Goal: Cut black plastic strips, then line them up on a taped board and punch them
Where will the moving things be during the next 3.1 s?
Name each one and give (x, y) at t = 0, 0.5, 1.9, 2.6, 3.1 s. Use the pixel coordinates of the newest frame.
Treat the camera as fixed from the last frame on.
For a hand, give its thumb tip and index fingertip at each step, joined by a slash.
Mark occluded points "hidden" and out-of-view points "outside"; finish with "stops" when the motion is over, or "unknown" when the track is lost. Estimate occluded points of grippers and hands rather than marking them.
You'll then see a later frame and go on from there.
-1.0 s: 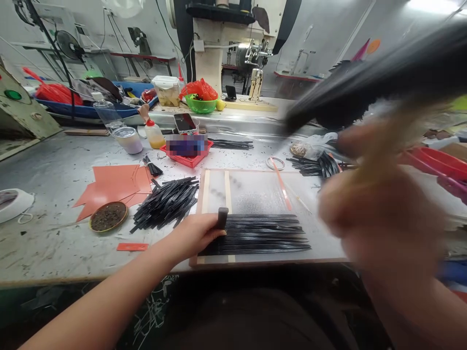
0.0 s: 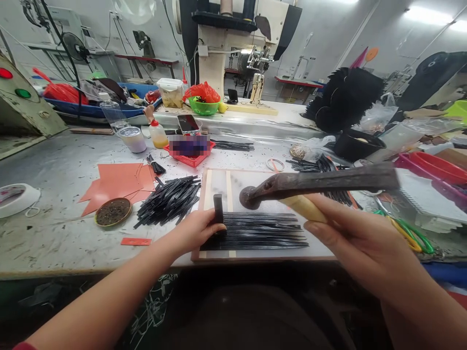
metal hammer with wooden handle: (306, 190) (388, 109) (265, 196) (323, 186) (294, 183)
dark metal punch: (219, 212) (223, 220) (223, 227) (219, 218) (224, 234)
left hand: (223, 225)/(222, 226) (224, 231)/(223, 232) (223, 233)/(221, 235) (223, 232)/(223, 231) (224, 243)/(222, 244)
right hand: (305, 224)/(288, 200) (311, 205)/(297, 174) (288, 228)/(268, 204) (326, 230)/(303, 195) (301, 227)/(278, 208)

